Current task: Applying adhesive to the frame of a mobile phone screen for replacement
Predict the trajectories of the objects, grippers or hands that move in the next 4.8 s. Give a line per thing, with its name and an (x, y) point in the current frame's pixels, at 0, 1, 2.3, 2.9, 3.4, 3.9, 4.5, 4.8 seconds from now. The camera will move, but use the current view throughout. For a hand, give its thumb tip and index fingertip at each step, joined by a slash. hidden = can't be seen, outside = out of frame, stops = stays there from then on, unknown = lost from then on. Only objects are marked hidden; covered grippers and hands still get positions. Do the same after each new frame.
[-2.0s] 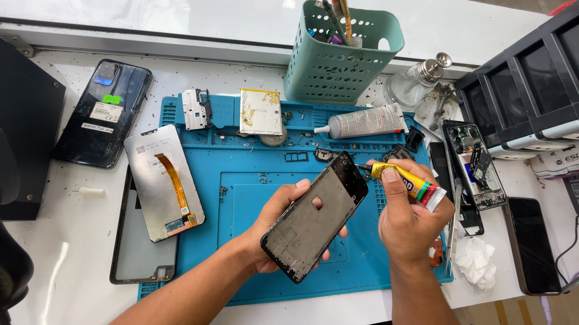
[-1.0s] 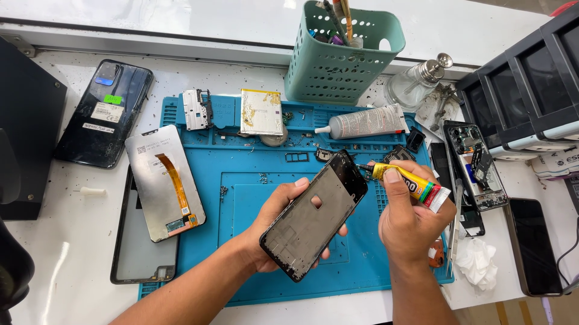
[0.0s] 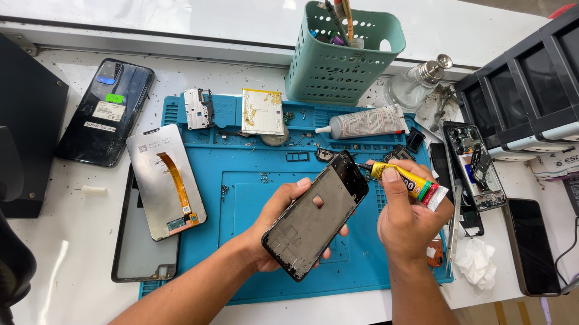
black phone frame with grey metal plate: (316, 216) (313, 212) (309, 208) (307, 207) (306, 205) (305, 204) stops
left hand: (304, 180)/(347, 206) (301, 176)/(346, 206) (296, 174)/(344, 198) (294, 172)/(342, 195) (291, 170)/(340, 193) stops

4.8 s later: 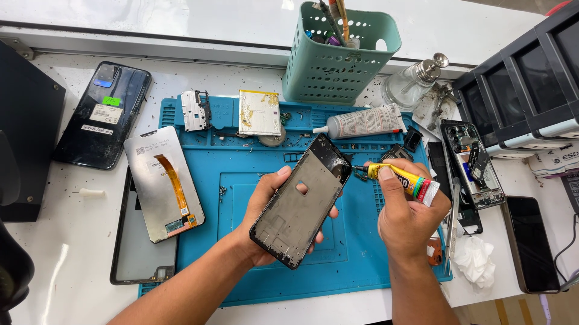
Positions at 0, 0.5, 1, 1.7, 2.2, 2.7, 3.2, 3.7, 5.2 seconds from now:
black phone frame with grey metal plate: (300, 201) (301, 201) (302, 196) (297, 187) (293, 180) (292, 178) (291, 176) (294, 176) (302, 177)
yellow adhesive tube: (403, 181) (402, 181) (405, 179) (405, 192) (400, 201) (399, 200) (400, 200) (400, 201) (377, 200)
left hand: (286, 168)/(336, 189) (286, 167)/(335, 189) (285, 163)/(333, 185) (277, 163)/(319, 164) (270, 164)/(312, 160) (274, 167)/(309, 160) (271, 172)/(307, 160) (275, 175)/(311, 162) (282, 173)/(323, 168)
right hand: (385, 169)/(386, 165) (385, 170)/(386, 165) (387, 164)/(391, 162) (384, 180)/(381, 175) (382, 189)/(379, 184) (378, 191)/(378, 183) (379, 191)/(377, 184) (380, 193)/(379, 184) (362, 203)/(365, 190)

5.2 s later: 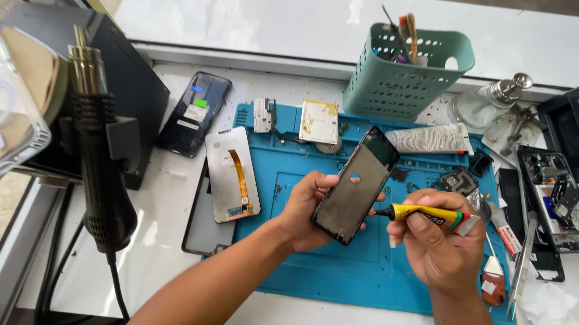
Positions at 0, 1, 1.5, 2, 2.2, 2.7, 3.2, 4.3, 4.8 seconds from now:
black phone frame with grey metal plate: (356, 185) (373, 208) (372, 208) (371, 209) (369, 207) stops
yellow adhesive tube: (432, 217) (379, 245) (377, 243) (376, 243) (374, 237) (374, 238) (377, 239) (380, 231) (379, 232)
left hand: (337, 179)/(377, 179) (353, 191)/(375, 215) (354, 191)/(368, 218) (355, 193)/(365, 221) (352, 186)/(368, 215) (353, 186)/(368, 215) (354, 188)/(372, 213) (354, 185)/(366, 216) (354, 185)/(368, 215)
right hand: (416, 218)/(420, 205) (360, 241)/(368, 235) (356, 238)/(363, 234) (358, 240)/(365, 234) (358, 237)/(360, 228) (357, 237)/(362, 229) (356, 241)/(360, 228) (363, 229)/(362, 221) (362, 228)/(361, 222)

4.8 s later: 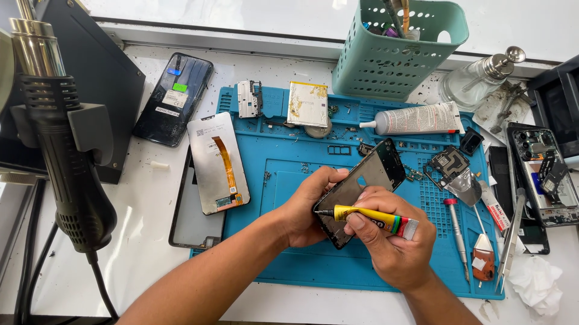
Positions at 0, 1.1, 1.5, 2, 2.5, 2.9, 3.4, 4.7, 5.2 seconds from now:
yellow adhesive tube: (374, 218) (374, 220) (374, 220) (375, 221) (378, 224) (379, 226) (380, 229) (383, 231) (384, 233)
right hand: (355, 216)/(355, 209) (355, 217)/(356, 208) (356, 219)/(356, 210) (356, 219)/(356, 212) (357, 221)/(358, 218) (360, 223)/(358, 219) (360, 226)/(358, 220) (361, 229)/(360, 230) (361, 231)/(361, 228)

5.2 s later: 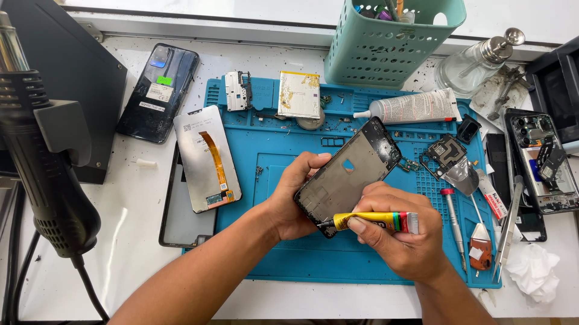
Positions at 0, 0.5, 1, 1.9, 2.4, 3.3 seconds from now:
yellow adhesive tube: (375, 221) (377, 222) (379, 224) (381, 224) (381, 224) (386, 221)
left hand: (326, 155)/(354, 179) (323, 153)/(358, 176) (322, 152)/(356, 172) (323, 151)/(358, 171) stops
right hand: (351, 220)/(352, 218) (354, 225)/(354, 222) (356, 228)/(361, 221) (358, 227)/(364, 223) (358, 228)/(361, 227) (362, 226)/(367, 222)

